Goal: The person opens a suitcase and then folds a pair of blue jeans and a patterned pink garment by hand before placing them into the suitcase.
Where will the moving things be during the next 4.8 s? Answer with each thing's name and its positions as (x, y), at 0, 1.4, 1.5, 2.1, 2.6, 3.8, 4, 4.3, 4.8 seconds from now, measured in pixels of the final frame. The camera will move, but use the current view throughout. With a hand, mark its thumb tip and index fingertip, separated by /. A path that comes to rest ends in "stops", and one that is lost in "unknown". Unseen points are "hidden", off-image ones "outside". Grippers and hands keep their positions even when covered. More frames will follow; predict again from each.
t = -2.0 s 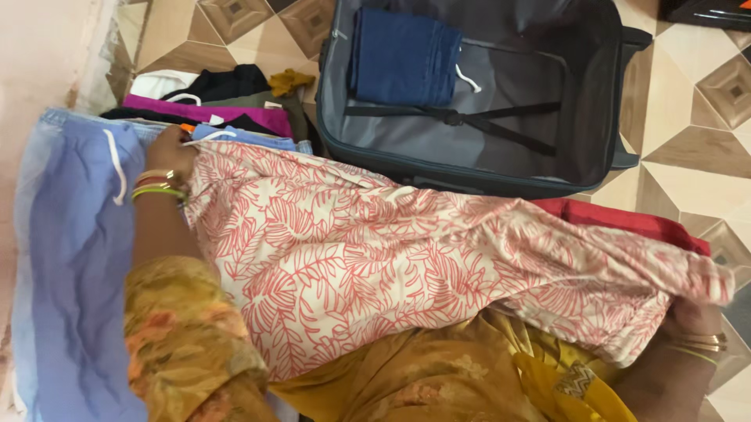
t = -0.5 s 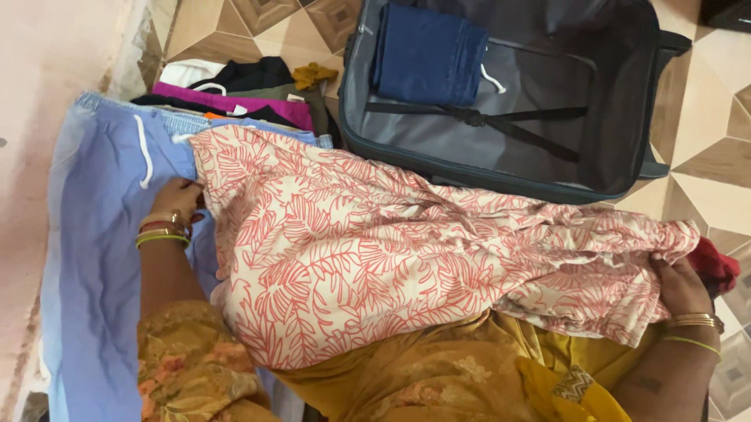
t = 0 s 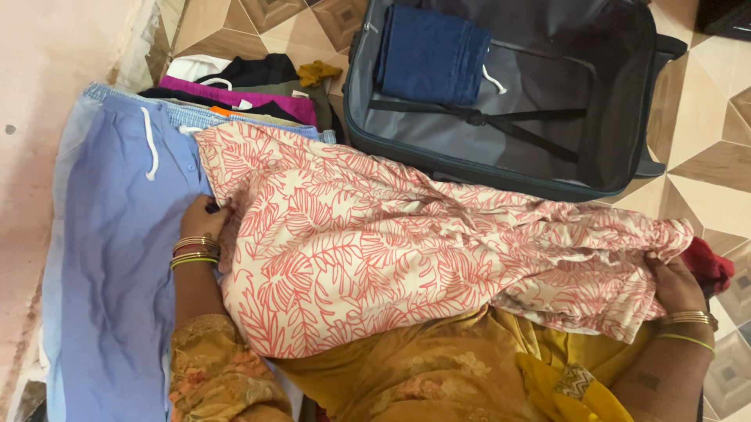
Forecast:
pink and cream leaf-patterned garment: (411, 244) (414, 245) (414, 245) (415, 246) (414, 246) (422, 232) (421, 234) (419, 231) (419, 221)
left hand: (231, 209)/(216, 209) (241, 203)/(240, 195) (244, 205)/(249, 197) (241, 190)/(250, 187) (263, 195)/(278, 187) (217, 152)/(204, 161) (240, 191)/(235, 199) (240, 174)/(235, 171) (209, 160)/(192, 162)

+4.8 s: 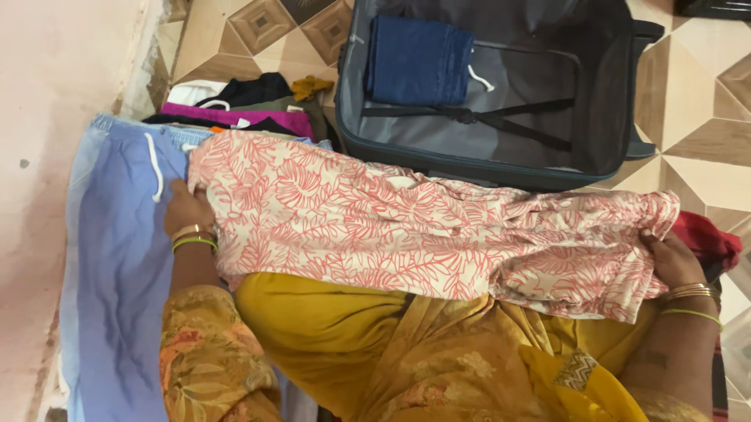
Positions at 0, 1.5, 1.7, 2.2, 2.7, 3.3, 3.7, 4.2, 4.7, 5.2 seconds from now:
pink and cream leaf-patterned garment: (411, 232) (411, 236) (417, 233) (412, 231) (400, 235) (412, 241) (394, 242) (426, 259) (406, 245) (399, 237)
left hand: (200, 187)/(184, 191) (406, 201)/(392, 209) (435, 198)/(439, 190) (417, 200)/(429, 183) (406, 208)/(419, 188) (427, 227)/(431, 201) (458, 337)/(471, 277) (520, 303)/(527, 281) (515, 330)/(521, 316) (491, 242)/(490, 209)
right hand: (640, 230)/(631, 229) (636, 252)/(630, 244) (634, 259)/(633, 233) (626, 255)/(625, 222) (606, 251)/(604, 227) (613, 244)/(620, 241) (599, 277)/(597, 264) (689, 259)/(679, 222) (633, 270)/(629, 246) (635, 270)/(635, 262)

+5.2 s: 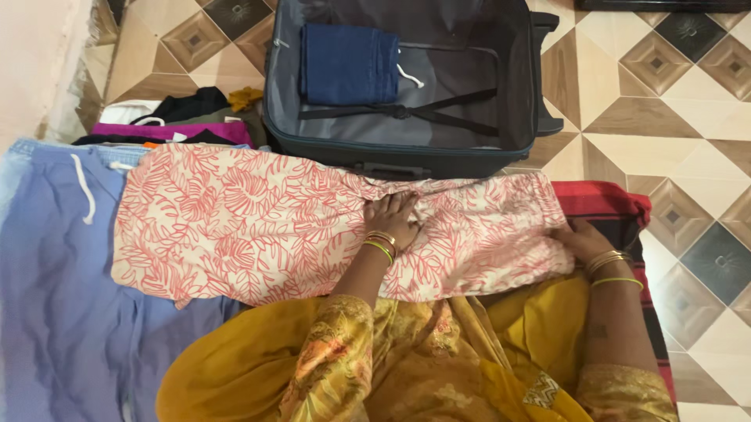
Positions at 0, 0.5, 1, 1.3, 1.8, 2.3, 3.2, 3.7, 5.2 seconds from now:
pink and cream leaf-patterned garment: (334, 231) (350, 227) (344, 232) (341, 236) (339, 230) (330, 229) (320, 230) (315, 224) (325, 234)
left hand: (420, 222)/(416, 192) (433, 212)/(422, 179) (537, 289)/(544, 238) (557, 260)/(553, 243) (537, 285)/(534, 265) (505, 282)/(491, 265) (458, 318)/(443, 294) (465, 309)/(469, 285) (498, 316)/(500, 298)
right hand: (554, 232)/(555, 227) (566, 238)/(564, 215) (555, 235)/(556, 206) (567, 238)/(566, 214) (537, 200)/(537, 212) (528, 192)/(553, 169) (458, 212)/(446, 199) (486, 192)/(486, 182) (480, 196)/(470, 196)

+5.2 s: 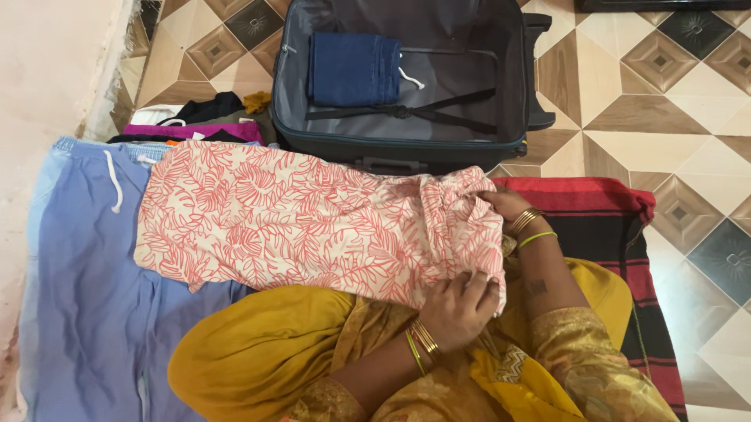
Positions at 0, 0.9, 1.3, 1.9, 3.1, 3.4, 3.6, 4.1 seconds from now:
pink and cream leaf-patterned garment: (326, 225) (347, 232) (348, 235) (346, 241) (334, 231) (315, 232) (317, 231) (323, 227)
left hand: (488, 301)/(490, 283) (503, 322)/(507, 312) (498, 327)/(502, 317) (495, 342)/(503, 326) (450, 313)/(432, 279) (394, 308)/(375, 286) (374, 301)/(355, 278) (424, 318)/(430, 293)
right hand: (479, 194)/(470, 193) (485, 212)/(482, 200) (490, 211)/(495, 200) (502, 222)/(520, 231) (469, 184)/(499, 161) (427, 185)/(439, 163) (433, 186)/(428, 171) (445, 188)/(446, 198)

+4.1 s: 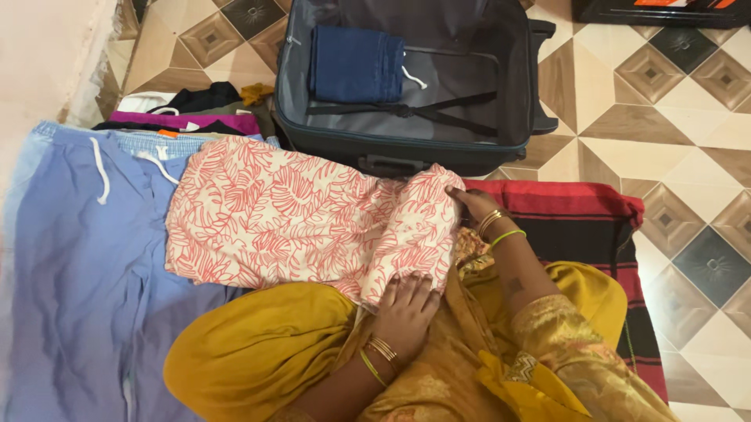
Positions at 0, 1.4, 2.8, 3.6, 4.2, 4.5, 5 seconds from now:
pink and cream leaf-patterned garment: (326, 223) (367, 243) (366, 243) (371, 233) (406, 251) (441, 258) (418, 248)
left hand: (428, 316)/(434, 291) (464, 330)/(464, 311) (372, 304)/(350, 277) (420, 310)/(418, 285) (461, 330)/(460, 310) (485, 355)/(480, 312) (431, 327)/(423, 295)
right hand: (448, 189)/(448, 198) (494, 201)/(498, 196) (449, 190)/(467, 174) (454, 189)/(450, 193) (479, 200)/(496, 188) (512, 209)/(551, 192) (474, 189)/(501, 170)

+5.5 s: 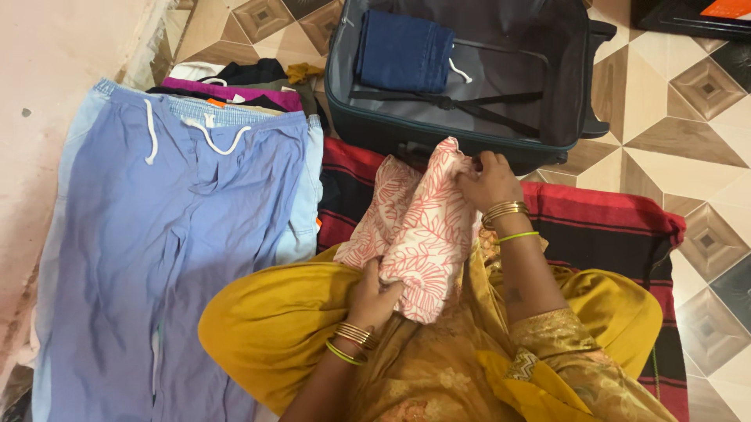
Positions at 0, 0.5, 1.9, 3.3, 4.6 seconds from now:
pink and cream leaf-patterned garment: (417, 229) (427, 236) (430, 230) (465, 241) (437, 224)
left hand: (401, 284)/(386, 265) (418, 307)/(393, 270) (452, 314)/(445, 264) (475, 339)/(483, 290) (379, 251)/(371, 227)
right hand: (458, 173)/(478, 162) (473, 187)/(487, 186) (469, 196)/(482, 199) (509, 225)/(511, 225) (443, 204)/(456, 179)

